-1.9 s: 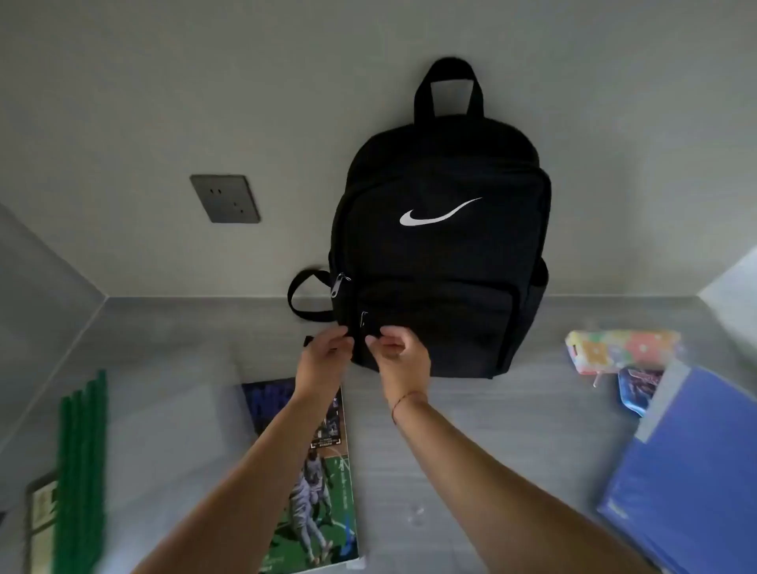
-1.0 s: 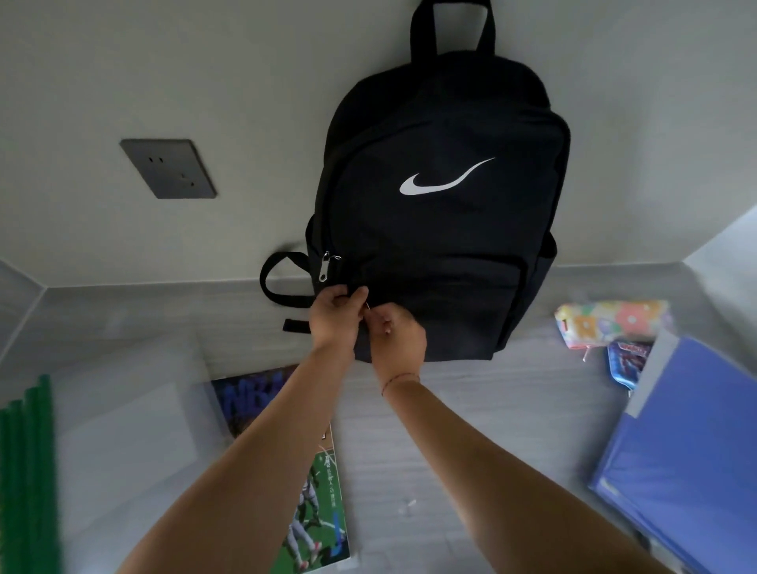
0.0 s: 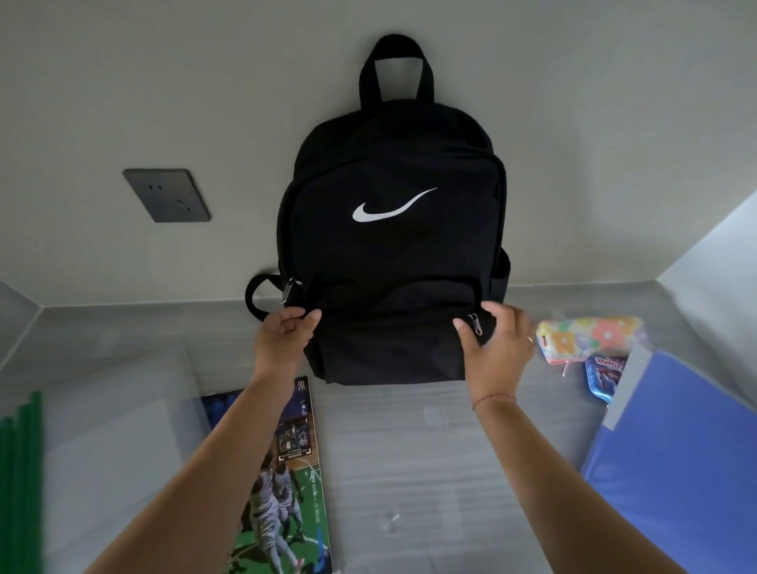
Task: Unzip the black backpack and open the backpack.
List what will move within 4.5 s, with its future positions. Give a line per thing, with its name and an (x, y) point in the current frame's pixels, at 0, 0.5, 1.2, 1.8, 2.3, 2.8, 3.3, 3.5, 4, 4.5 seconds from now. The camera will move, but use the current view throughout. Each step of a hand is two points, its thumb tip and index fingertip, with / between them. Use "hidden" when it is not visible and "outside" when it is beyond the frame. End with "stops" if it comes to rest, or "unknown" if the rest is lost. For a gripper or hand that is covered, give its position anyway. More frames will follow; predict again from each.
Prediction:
black Nike backpack: (393, 246) (395, 251) (395, 250) (386, 262) (380, 264) (404, 267) (407, 266) (409, 267) (404, 267) (403, 269)
left hand: (315, 309)/(304, 308) (284, 294)/(290, 291) (300, 286)/(291, 256) (318, 246)/(308, 235) (292, 206)/(288, 204) (418, 155)/(414, 144) (409, 143)/(414, 135) (403, 135)/(408, 130) (403, 129)/(405, 122) (413, 133)/(409, 132)
right hand: (456, 319)/(477, 308) (291, 303)/(292, 275) (288, 274)/(290, 277) (333, 175)/(332, 176) (465, 124)/(464, 121) (507, 151)/(506, 153) (542, 211)/(546, 220) (544, 239)/(547, 247) (520, 281)/(523, 295) (450, 310)/(480, 334)

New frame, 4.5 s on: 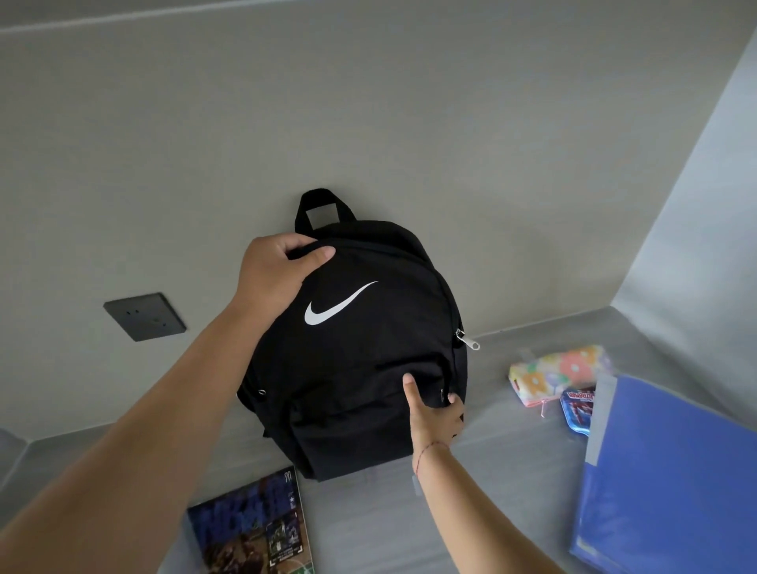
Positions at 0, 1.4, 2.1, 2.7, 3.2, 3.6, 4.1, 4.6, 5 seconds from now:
black Nike backpack: (355, 349) (349, 495) (371, 495) (401, 495) (399, 511) (396, 530) (402, 511) (396, 477) (395, 482)
left hand: (331, 244)/(330, 242) (212, 515)/(212, 524) (281, 571)/outside outside outside (361, 514)/(364, 531) (299, 417)/(298, 445) (288, 385)/(294, 422) (291, 404)/(297, 423)
right hand: (410, 376)/(447, 392) (476, 540)/(509, 547) (464, 465)/(472, 473) (493, 472)/(498, 453) outside (479, 538)/(475, 521) (449, 387)/(449, 385) (452, 367)/(460, 390) (460, 385)/(466, 401)

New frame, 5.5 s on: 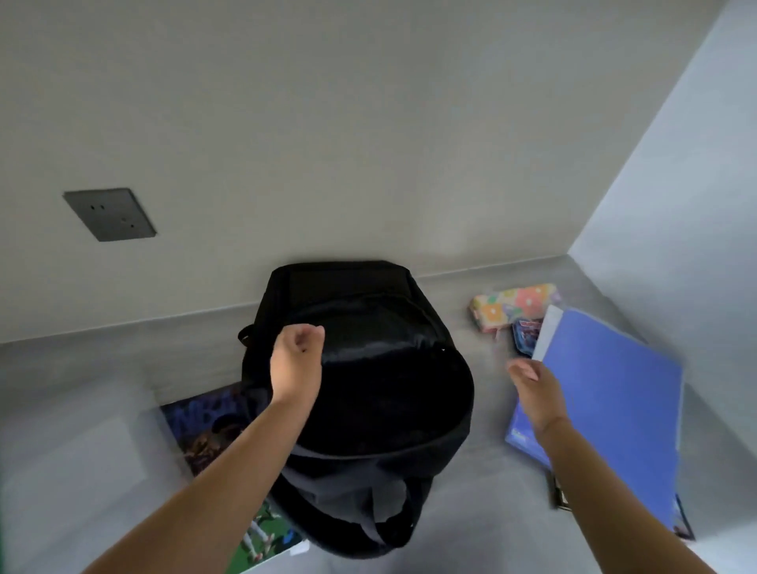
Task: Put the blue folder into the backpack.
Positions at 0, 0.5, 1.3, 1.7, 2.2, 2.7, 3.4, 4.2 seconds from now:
black Nike backpack: (361, 396) (361, 396) (361, 396) (361, 396) (361, 396) (361, 396) (359, 374) (360, 359)
blue folder: (609, 408) (609, 408) (615, 397) (601, 355) (418, 436) (420, 526) (422, 517) (400, 489)
left hand: (323, 323)/(322, 328) (544, 369)/(538, 375) (575, 407)/(563, 394) (529, 383)/(514, 349) (348, 435)/(332, 429) (311, 420)/(319, 378) (342, 390)/(333, 360) (342, 366)/(341, 363)
right hand: (513, 366)/(511, 376) (643, 450)/(653, 447) (657, 461)/(670, 450) (634, 398)/(615, 392) (468, 439)/(461, 421) (473, 520)/(474, 508) (470, 500)/(469, 494) (453, 458)/(478, 470)

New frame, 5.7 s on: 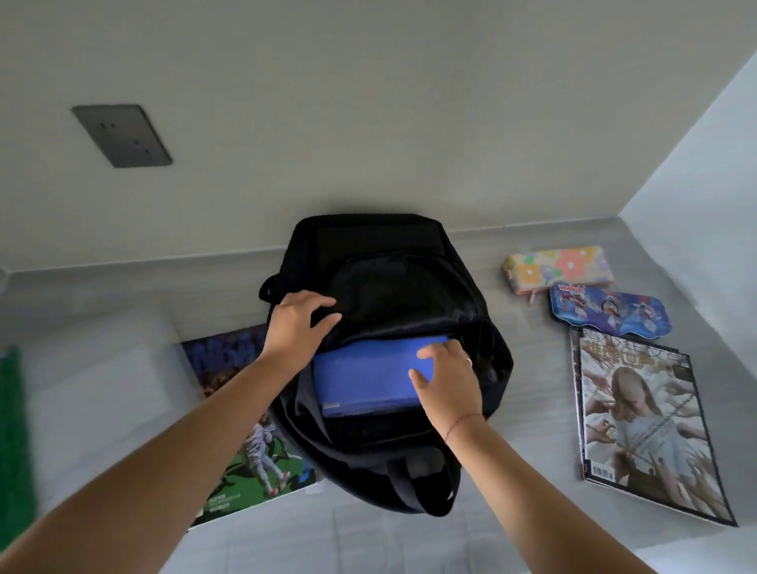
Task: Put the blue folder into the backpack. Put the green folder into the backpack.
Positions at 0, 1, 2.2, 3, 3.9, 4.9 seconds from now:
black Nike backpack: (384, 331) (346, 326) stops
blue folder: (376, 374) (403, 350) stops
translucent folders with green spines: (89, 414) (39, 453) outside outside (348, 406) (462, 495)
left hand: (330, 314)/(327, 300) (35, 489)/outside outside outside (306, 390)/(294, 390) (353, 345)/(353, 305)
right hand: (407, 365)/(413, 350) (158, 448)/(189, 399) (89, 383)/(110, 359) (138, 377)/(131, 361) (406, 377)/(403, 368) (499, 480)/(506, 476)

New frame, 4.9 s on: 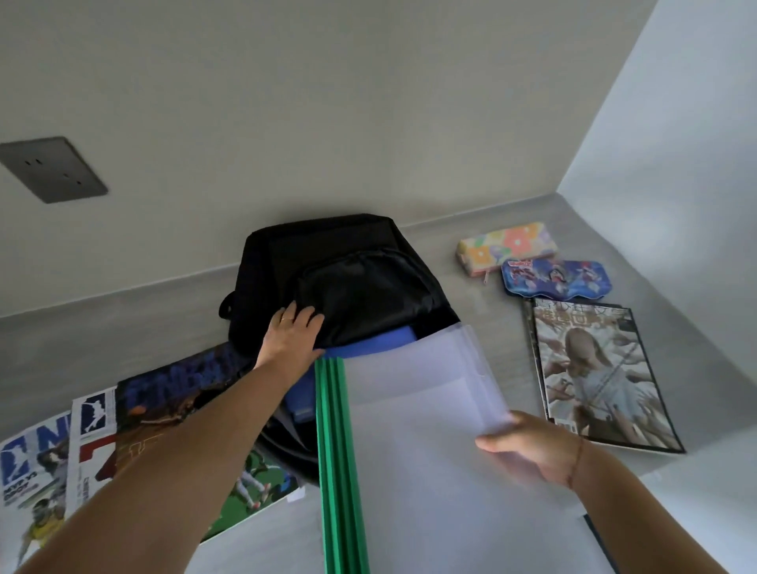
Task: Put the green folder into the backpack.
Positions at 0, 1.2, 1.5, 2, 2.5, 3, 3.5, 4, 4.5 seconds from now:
translucent folders with green spines: (432, 467) (371, 411) (374, 426) (391, 446) (381, 446) (367, 449) (385, 437) (381, 430) (362, 403)
left hand: (321, 347)/(316, 309) (331, 317)/(318, 323) (336, 324)/(324, 313) (347, 307)/(333, 305) (354, 311)/(336, 310) (378, 313)/(366, 309) (379, 314)/(367, 307) (345, 327)/(337, 321) (344, 326)/(336, 324)
right hand: (470, 450)/(477, 445) (409, 370)/(410, 377) (412, 378)/(412, 380) (427, 376)/(431, 397) (424, 350)/(423, 369) (413, 360)/(409, 375) (416, 336)/(431, 353) (421, 405)/(430, 407) (412, 405)/(414, 402)

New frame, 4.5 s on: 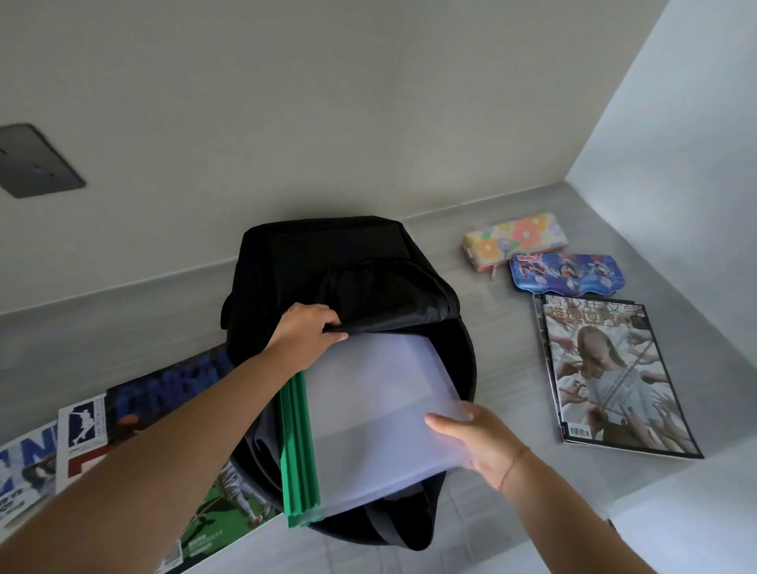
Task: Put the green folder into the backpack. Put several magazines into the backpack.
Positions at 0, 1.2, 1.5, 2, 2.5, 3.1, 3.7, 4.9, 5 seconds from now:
black Nike backpack: (349, 325) (348, 331) (336, 337) stops
translucent folders with green spines: (369, 414) (358, 379) (364, 377) stops
stack of NBA magazines: (142, 450) (142, 450) (142, 450) (142, 450) (129, 490) (96, 514) (73, 525) outside outside
left hand: (347, 329)/(338, 326) (348, 330)/(340, 325) (309, 329)/(287, 300) (130, 458)/(75, 448) (47, 528)/outside (60, 534)/(16, 552) (44, 534)/(8, 544) outside outside
right hand: (422, 414)/(422, 409) (386, 369)/(399, 367) (409, 372)/(436, 342) (188, 472)/(180, 439) (148, 553)/(182, 456) (135, 494)/(170, 426) (99, 522)/(149, 438) outside outside

